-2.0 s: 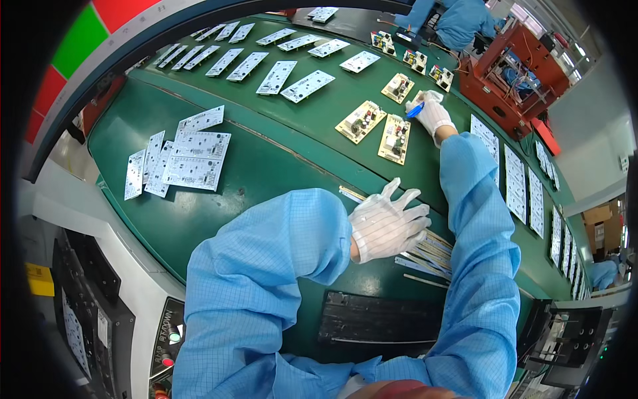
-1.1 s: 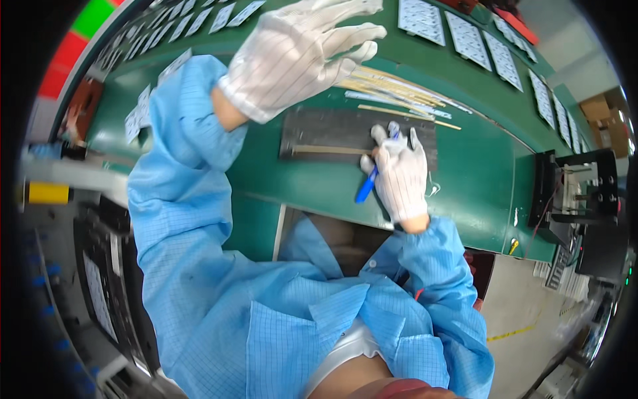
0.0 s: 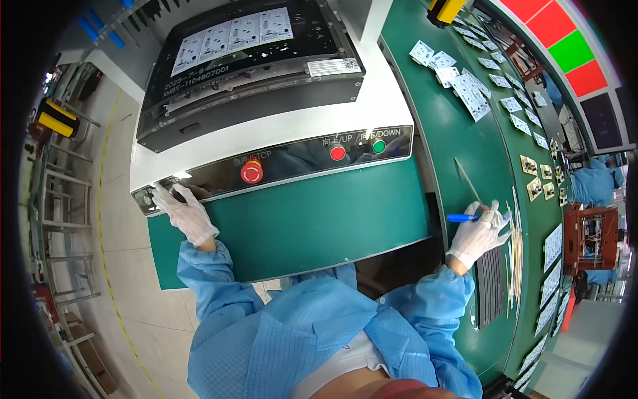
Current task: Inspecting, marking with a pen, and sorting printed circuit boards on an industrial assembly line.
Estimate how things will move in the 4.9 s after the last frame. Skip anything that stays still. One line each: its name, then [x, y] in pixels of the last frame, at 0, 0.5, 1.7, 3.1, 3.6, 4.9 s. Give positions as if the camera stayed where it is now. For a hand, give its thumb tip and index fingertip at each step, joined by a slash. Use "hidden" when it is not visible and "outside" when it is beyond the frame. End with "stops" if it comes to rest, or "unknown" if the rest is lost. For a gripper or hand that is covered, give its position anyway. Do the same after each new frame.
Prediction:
blue marker pen: [466, 217] [365, 193] [469, 326] [453, 325] [453, 316] [447, 345]
black slotted block: [489, 279] [489, 279] [489, 276] [515, 271] [514, 261] [487, 283]
left hand: [177, 186]/[156, 184] [167, 196]/[160, 191] [465, 273]/[489, 260] [510, 249]/[520, 246] [513, 253]/[521, 230] [461, 280]/[485, 290]
right hand: [476, 203]/[487, 199] [368, 166]/[375, 163] [474, 312]/[491, 305] [471, 316]/[478, 320] [468, 314]/[468, 318] [458, 326]/[468, 335]

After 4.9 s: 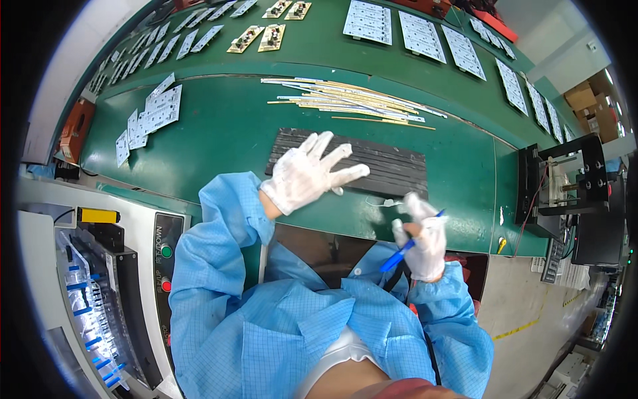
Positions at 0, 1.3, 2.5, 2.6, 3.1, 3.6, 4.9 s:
blue marker pen: [405, 249] [440, 8] [343, 119] [425, 125] [586, 88] [521, 11] [525, 208]
four-board circuit panel, white back and beige front: [368, 22] outside [231, 137] stops
white hot glue gun with black cord: hidden hidden hidden hidden hidden outside [513, 183]
left hand: [339, 193]/[366, 168] [355, 149]/[366, 136] [219, 235]/[235, 206] [217, 224]/[228, 189] outside outside [415, 315]/[415, 305]
right hand: [395, 220]/[409, 219] outside/[408, 2] [312, 99]/[307, 88] [414, 78]/[389, 76] [582, 61]/[572, 57] outside/[530, 0] [523, 191]/[519, 202]

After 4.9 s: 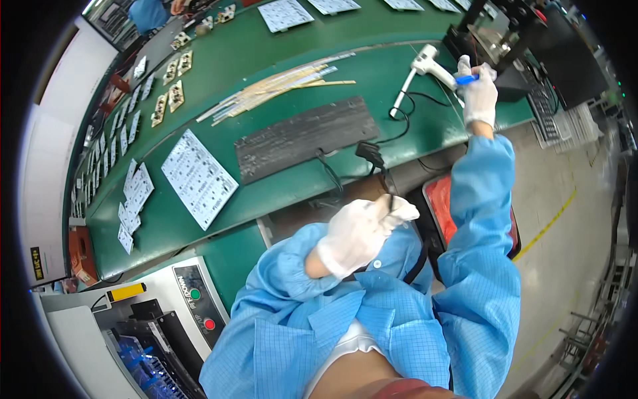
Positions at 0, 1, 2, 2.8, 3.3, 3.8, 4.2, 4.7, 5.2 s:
blue marker pen: [468, 80] [481, 221] [335, 131] [279, 77] [268, 83] [269, 70] [277, 73] [397, 180] [564, 305]
left hand: [406, 224]/[406, 217] [415, 224]/[429, 215] [401, 146]/[399, 117] [403, 211]/[385, 191] [396, 210]/[378, 196] [393, 201]/[376, 191] [393, 178]/[378, 172] [386, 145]/[381, 140] [400, 127]/[404, 117]
right hand: [452, 67]/[459, 79] [459, 201]/[456, 198] [342, 122]/[335, 131] [285, 78]/[283, 78] [272, 77]/[270, 85] [275, 73]/[272, 78] [280, 74]/[273, 78] [393, 162]/[387, 158] [570, 248]/[574, 241]

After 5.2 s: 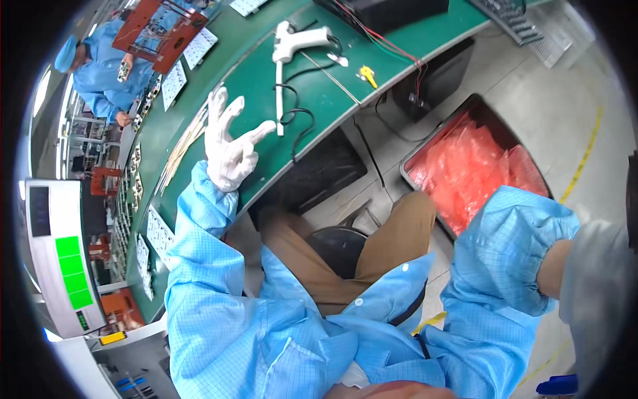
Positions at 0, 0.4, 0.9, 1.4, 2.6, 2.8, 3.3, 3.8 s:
blue marker pen: [558, 385] hidden [362, 56] [350, 66] [330, 89] [323, 103] [270, 137] [293, 127]
white hot glue gun with black cord: [290, 42] [290, 42] [323, 42] [308, 55] [277, 80] [258, 101] [183, 125] [252, 68]
left hand: [251, 143]/[264, 123] [168, 208]/[168, 191] [224, 204]/[220, 189] [212, 199]/[206, 185] [206, 203]/[206, 194] [198, 173]/[195, 160] [214, 141]/[223, 91] [247, 151]/[270, 140]

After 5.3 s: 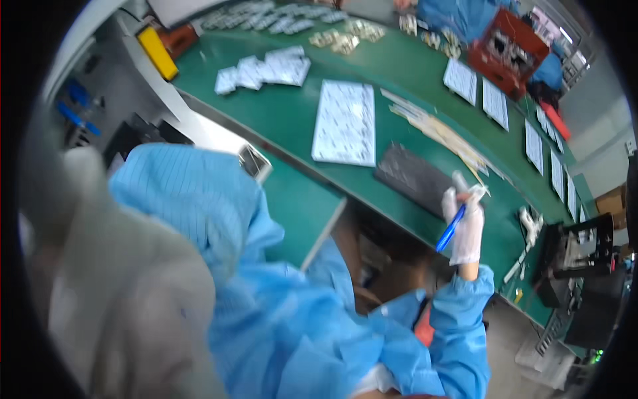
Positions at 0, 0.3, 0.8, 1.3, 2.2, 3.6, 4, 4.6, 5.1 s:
blue marker pen: [452, 226] [384, 167] [365, 133] [375, 142] [144, 199] [271, 227] [270, 303] [378, 204] [518, 243]
four-board circuit panel, white back and beige front: hidden [86, 230] [86, 230] [104, 192] [244, 270] [244, 270] [245, 266] [320, 180] [485, 169]
four-board circuit panel, white back and beige front: [345, 123] [345, 123] [326, 113] [324, 115] [104, 205] [114, 199] [114, 199] hidden hidden
left hand: [136, 320]/[191, 337] outside [105, 252]/[93, 233] [103, 218]/[100, 201] [238, 287]/[228, 276] [175, 337]/[165, 334] [172, 338]/[161, 338] [245, 244]/[231, 226] [452, 191]/[451, 167]
right hand: [452, 192]/[458, 195] [368, 150]/[374, 130] [348, 124]/[343, 100] [357, 111]/[348, 108] [124, 193]/[119, 190] [253, 199]/[254, 190] [250, 279]/[239, 268] [350, 178]/[343, 172] [527, 216]/[517, 194]

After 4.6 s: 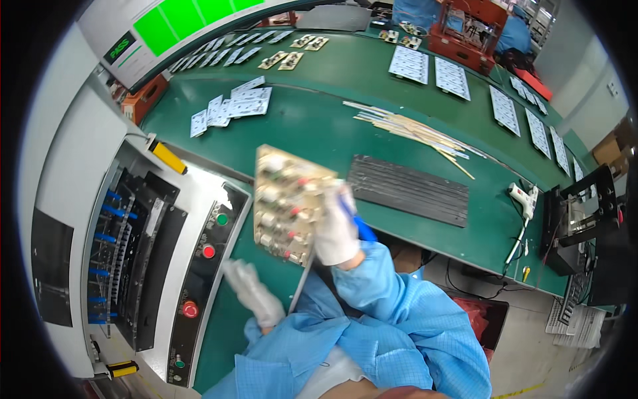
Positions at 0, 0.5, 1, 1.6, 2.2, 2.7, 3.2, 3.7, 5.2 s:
blue marker pen: [355, 217] [510, 224] [455, 244] [483, 235] [514, 227] [497, 213] [492, 190] [460, 213] [465, 206]
four-board circuit panel, white back and beige front: [292, 206] [457, 157] [439, 161] [427, 165] [425, 170] [425, 187] [420, 182] [427, 138] [414, 163]
left hand: [240, 276]/[226, 261] [425, 189]/[422, 164] [379, 144]/[395, 136] [360, 145]/[394, 136] [352, 145]/[386, 138] [360, 134]/[399, 165] [388, 124]/[389, 131] [356, 123]/[376, 134] [373, 110]/[372, 83]
right hand: [322, 198]/[315, 194] [514, 194]/[500, 174] [449, 205]/[469, 199] [476, 203]/[481, 213] [517, 198]/[509, 209] [492, 182]/[476, 184] [475, 162]/[469, 163] [445, 173]/[434, 191] [454, 172]/[452, 167]

